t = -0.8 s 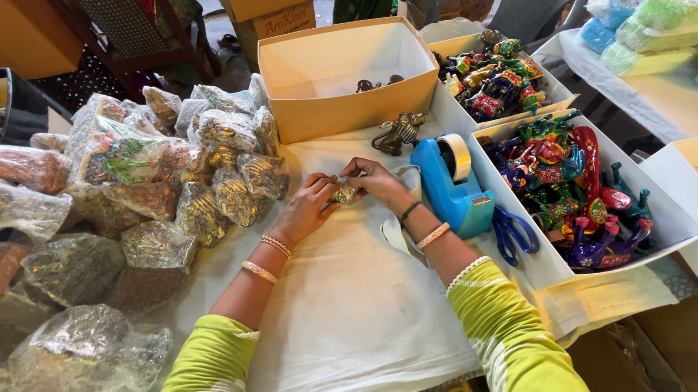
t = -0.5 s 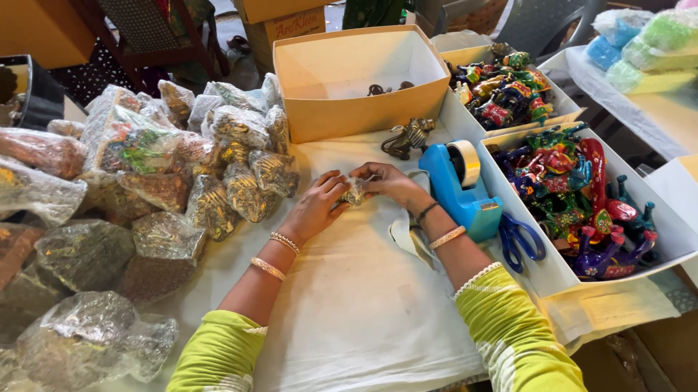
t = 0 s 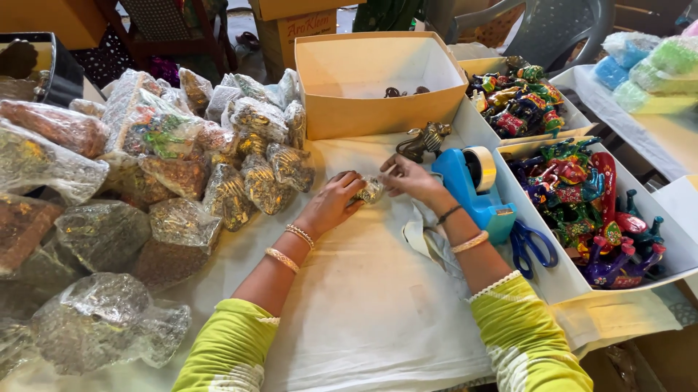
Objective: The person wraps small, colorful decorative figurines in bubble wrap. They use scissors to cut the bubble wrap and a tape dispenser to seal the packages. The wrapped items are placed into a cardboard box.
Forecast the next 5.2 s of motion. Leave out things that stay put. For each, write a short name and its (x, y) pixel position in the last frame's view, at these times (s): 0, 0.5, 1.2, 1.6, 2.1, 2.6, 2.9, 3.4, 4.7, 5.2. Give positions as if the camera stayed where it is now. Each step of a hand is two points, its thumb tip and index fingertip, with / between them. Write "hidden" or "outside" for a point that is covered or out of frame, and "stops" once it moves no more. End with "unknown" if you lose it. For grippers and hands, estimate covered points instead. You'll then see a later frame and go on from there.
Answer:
strip of clear tape: hidden hidden hidden hidden hidden hidden (499, 178) (495, 189) (487, 243) (412, 184)
right hand: (380, 178)/(383, 172) (379, 180)/(381, 170) (368, 191)/(364, 167) (371, 188)/(368, 154) (381, 176)/(377, 157) (414, 156)/(408, 142) (507, 179)/(504, 178) (503, 194)/(509, 196) (484, 244)/(497, 236) (407, 182)/(413, 176)

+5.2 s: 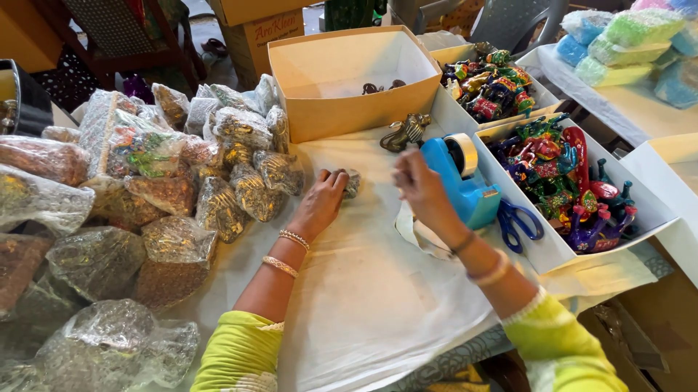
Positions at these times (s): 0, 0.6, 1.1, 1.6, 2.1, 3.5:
small bubble-wrapped figurine: (349, 183) (349, 187) (348, 187) (349, 184) (349, 184) (341, 167)
strip of clear tape: (399, 174) (348, 170) hidden hidden hidden hidden
left hand: (340, 193)/(346, 178) (345, 195)/(347, 180) (341, 194)/(348, 181) (346, 194)/(345, 170) (344, 193)/(345, 176) (320, 168)/(328, 161)
right hand: (394, 173)/(400, 166) (347, 168)/(351, 160) (344, 169)/(345, 163) (351, 173)/(350, 170) (352, 176)/(344, 172) (354, 152)/(341, 159)

